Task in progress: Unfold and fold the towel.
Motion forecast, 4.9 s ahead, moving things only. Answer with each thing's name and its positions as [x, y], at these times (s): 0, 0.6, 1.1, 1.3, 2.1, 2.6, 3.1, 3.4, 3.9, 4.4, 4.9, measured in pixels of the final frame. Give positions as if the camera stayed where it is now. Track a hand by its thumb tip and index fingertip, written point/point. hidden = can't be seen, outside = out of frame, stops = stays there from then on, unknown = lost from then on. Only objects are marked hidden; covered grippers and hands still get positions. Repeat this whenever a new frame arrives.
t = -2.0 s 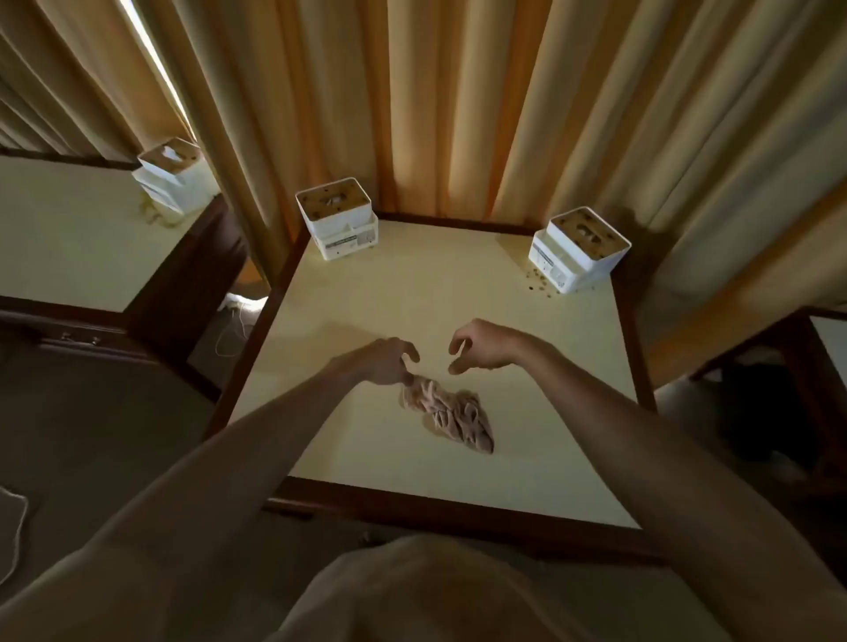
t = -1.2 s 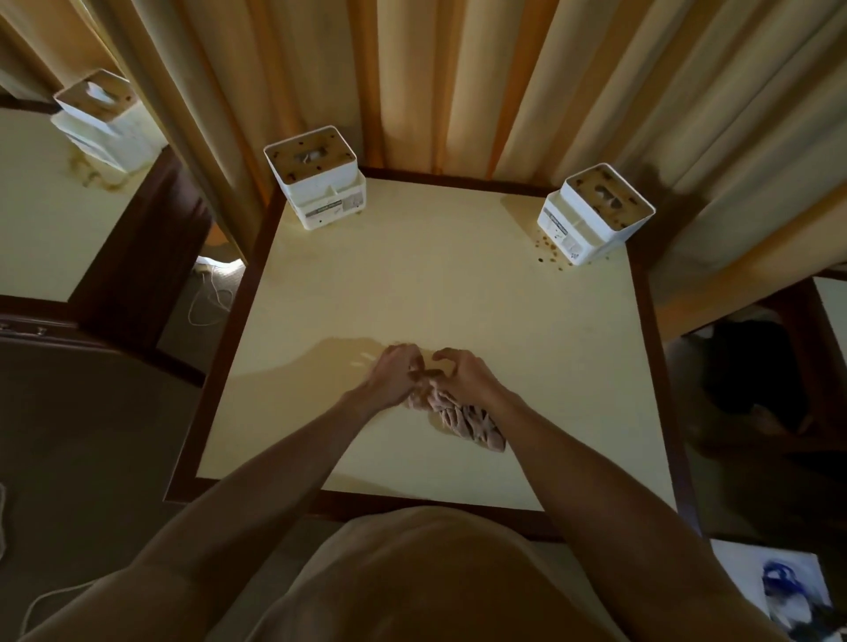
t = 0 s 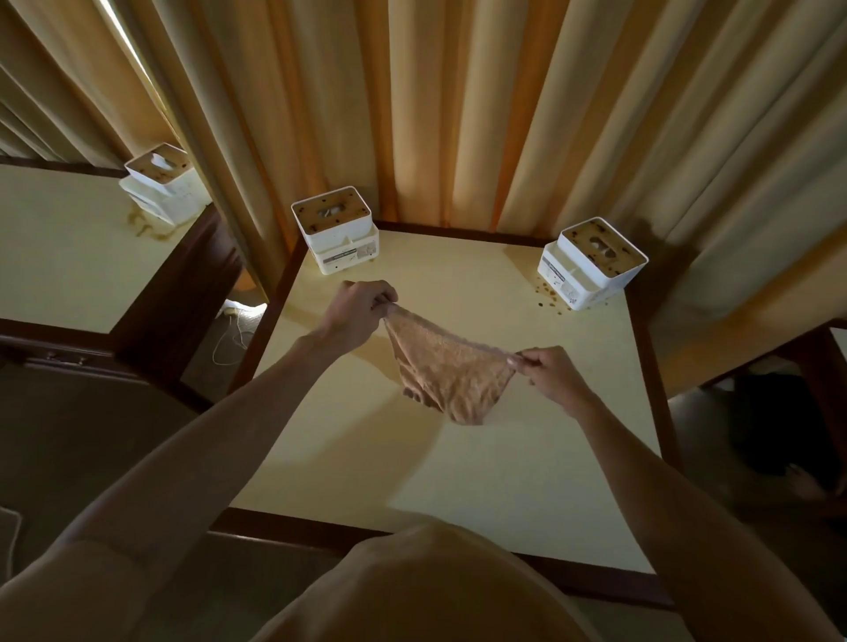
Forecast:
small pinkish-brown towel: [447, 369] [465, 292] [464, 374] [463, 385] [469, 391] [465, 383] [462, 384] [473, 372] [483, 373] [469, 392] [472, 385]
left hand: [384, 306]/[391, 303] [394, 276]/[394, 276] [390, 418]/[392, 421] [390, 430]/[393, 432] [402, 376]/[402, 379] [409, 358]/[404, 361] [405, 385]/[403, 394] [403, 403]/[397, 408] [403, 406]/[404, 408] [398, 405]/[403, 396] [396, 386]/[407, 379]
right hand: [511, 364]/[513, 375] [543, 302]/[539, 291] [524, 432]/[519, 422] [526, 443]/[519, 433] [541, 394]/[535, 394] [523, 367]/[526, 370] [461, 339]/[457, 338] [412, 362]/[405, 348] [429, 376]/[432, 369] [446, 373]/[441, 375] [458, 373]/[455, 365]

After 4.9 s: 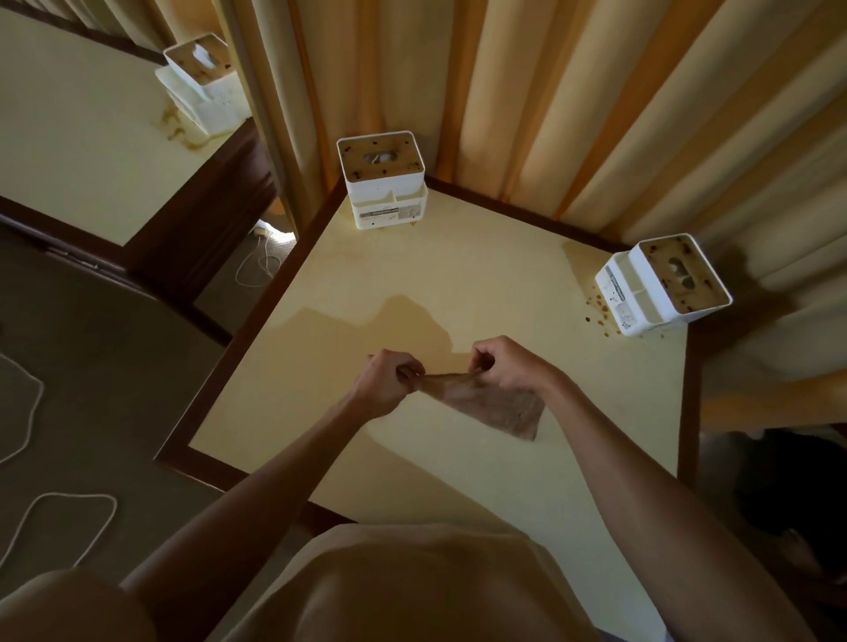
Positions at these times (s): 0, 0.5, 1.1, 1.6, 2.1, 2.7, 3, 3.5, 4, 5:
small pinkish-brown towel: [490, 402] [496, 331] [487, 377] [472, 412] [473, 400] stops
left hand: [407, 381]/[421, 377] [473, 289]/[477, 289] [453, 360]/[459, 360] [437, 418]/[440, 417] [440, 384]/[441, 382] [446, 356]/[448, 355] [447, 354]/[447, 347] [434, 413]/[442, 386] [452, 356]/[453, 349] [443, 378]/[442, 367]
right hand: [478, 384]/[477, 377] [548, 314]/[548, 301] [533, 389]/[531, 376] [512, 443]/[504, 431] [506, 402]/[505, 394] [503, 371]/[506, 367] [503, 366]/[512, 369] [493, 404]/[508, 411] [501, 371]/[499, 368] [499, 376]/[496, 369]

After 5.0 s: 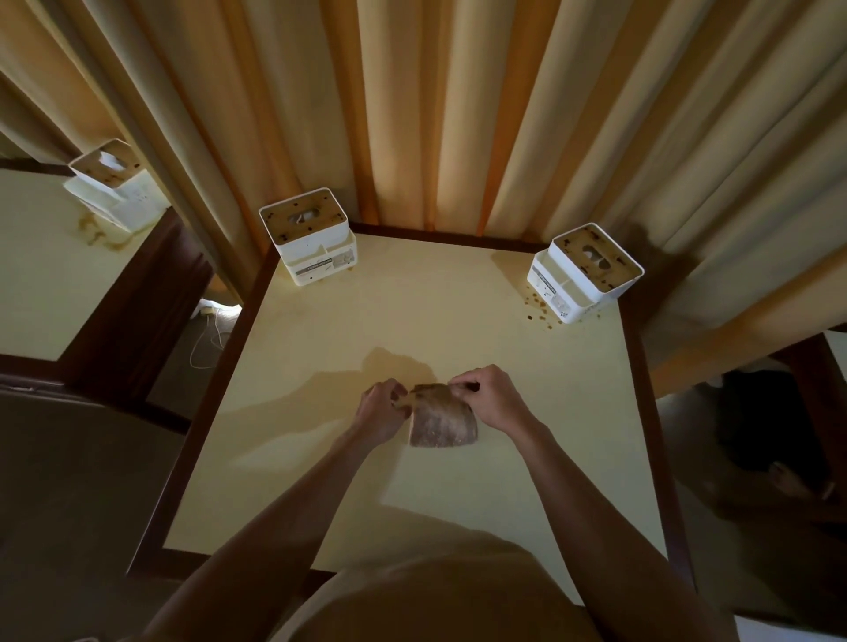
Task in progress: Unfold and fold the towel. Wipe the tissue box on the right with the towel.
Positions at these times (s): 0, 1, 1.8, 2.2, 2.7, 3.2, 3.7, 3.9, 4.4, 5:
small pinkish-brown towel: [442, 416] [558, 509] [744, 492] [759, 397] [748, 334] [741, 301] [657, 286] [636, 283] [625, 286] [626, 277]
white tissue box with wooden lid: [585, 271] [585, 271] [585, 271] [585, 271] [585, 271] [585, 271] [585, 271] [585, 271] [582, 260] [569, 287]
left hand: [408, 408]/[405, 398] [491, 484]/[485, 443] [658, 482]/[627, 444] [709, 417]/[658, 371] [712, 330]/[693, 306] [701, 307]/[698, 295] [630, 284]/[627, 277] [611, 280]/[607, 274] [597, 278]/[583, 279] [617, 294]/[633, 294]
right hand: [458, 392]/[454, 386] [567, 478]/[553, 468] [740, 455]/[723, 448] [755, 365]/[741, 360] [758, 307]/[745, 306] [763, 266]/[744, 264] [674, 258]/[665, 253] [647, 257]/[641, 253] [639, 257]/[633, 256] [610, 247]/[596, 247]

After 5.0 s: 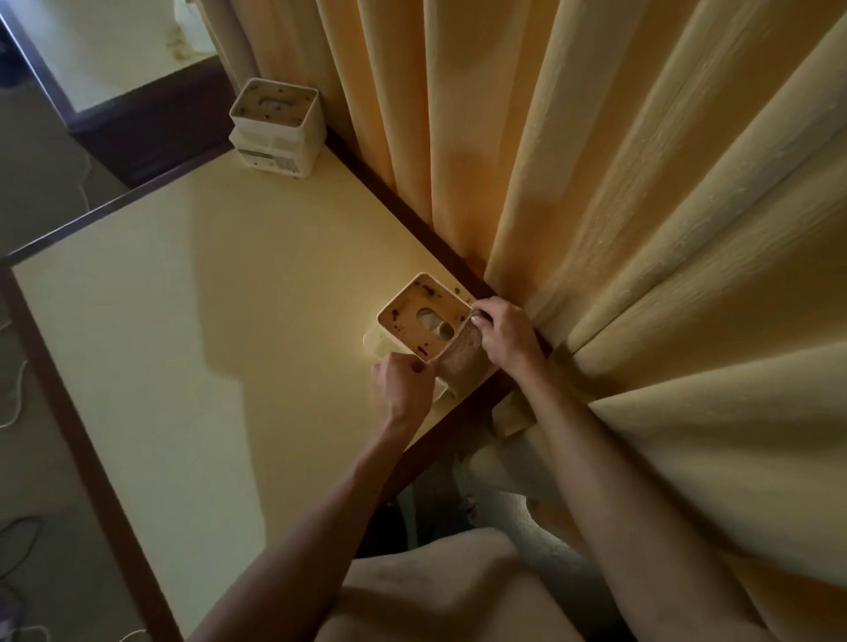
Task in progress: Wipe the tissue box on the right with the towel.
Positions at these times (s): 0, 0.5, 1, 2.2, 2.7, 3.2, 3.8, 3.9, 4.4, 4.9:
small pinkish-brown towel: [462, 357] [461, 350] [457, 333] [454, 357] [460, 323] [453, 363] [459, 324] [457, 334] [450, 362] [460, 322]
white tissue box with wooden lid: [423, 327] [416, 340] [432, 342] stops
left hand: [429, 363]/[436, 375] [443, 368]/[444, 374] [418, 329]/[418, 333] [423, 312]/[424, 294] stops
right hand: [479, 317]/[474, 309] [459, 313]/[465, 292] [454, 338]/[458, 312] [435, 382]/[449, 350] [445, 339]/[459, 307] [438, 387]/[448, 356] [445, 342]/[458, 311] [443, 352]/[456, 322] [441, 381]/[450, 352] [449, 339]/[460, 311]

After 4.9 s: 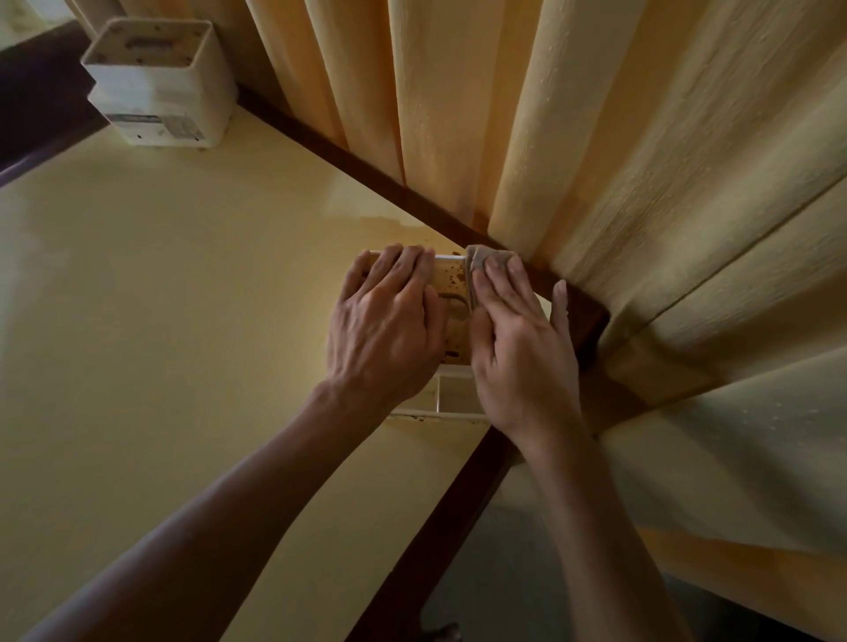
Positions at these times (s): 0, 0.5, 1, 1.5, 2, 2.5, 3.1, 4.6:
small pinkish-brown towel: [490, 278] [495, 340] [489, 276] [498, 309] [475, 366] [453, 393] [489, 363] [478, 334]
white tissue box with wooden lid: [447, 327] [449, 327] [447, 328] [431, 327] [424, 326] [430, 321] stops
left hand: [431, 278]/[423, 253] [432, 281]/[425, 253] [429, 282]/[426, 257] [387, 321]/[384, 299] [374, 241]/[399, 247] [431, 227]/[438, 214] [467, 358]/[408, 283] [428, 258]/[427, 227]
right hand: [482, 305]/[480, 265] [482, 380]/[480, 329] [480, 297]/[470, 267] [500, 263]/[498, 242] [506, 320]/[513, 299] [490, 354]/[493, 337] [481, 304]/[482, 284] [439, 387]/[470, 318]

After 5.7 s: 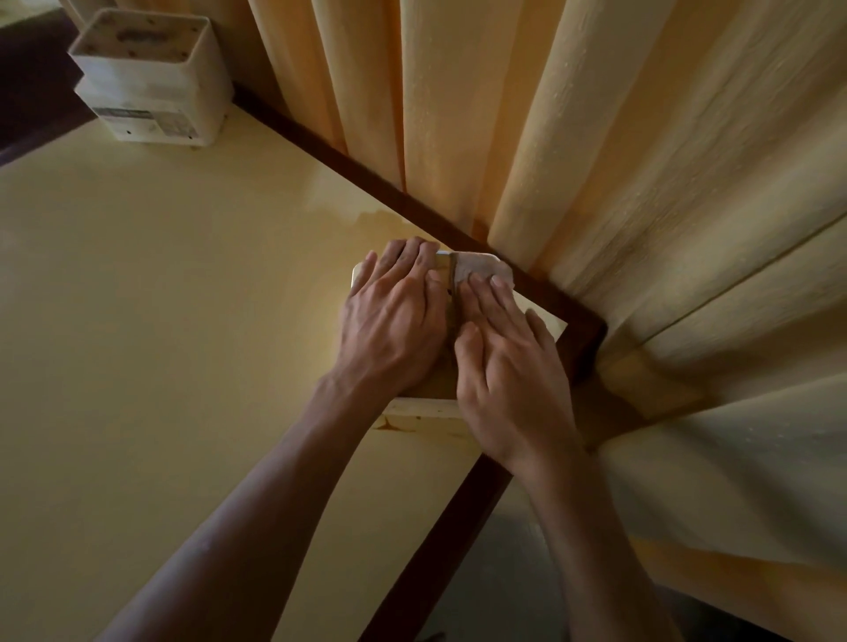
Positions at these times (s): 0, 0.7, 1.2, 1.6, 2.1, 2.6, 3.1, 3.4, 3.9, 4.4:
small pinkish-brown towel: [480, 286] [481, 305] [481, 302] [486, 358] [479, 273] [482, 361] [475, 273] [485, 302] [485, 332] [481, 382]
left hand: [430, 267]/[435, 252] [428, 272]/[429, 246] [429, 273]/[430, 243] [434, 270]/[438, 248] [436, 269]/[436, 242] [431, 271]/[439, 248] [433, 271]/[438, 240] [408, 293]/[385, 251] [386, 310]/[382, 265] [377, 230]/[380, 197]
right hand: [470, 323]/[464, 276] [467, 348]/[464, 294] [464, 346]/[468, 289] [473, 408]/[470, 354] [474, 296]/[470, 256] [478, 410]/[471, 353] [475, 290]/[465, 258] [498, 233]/[491, 224] [507, 276]/[506, 255] [498, 333]/[503, 299]

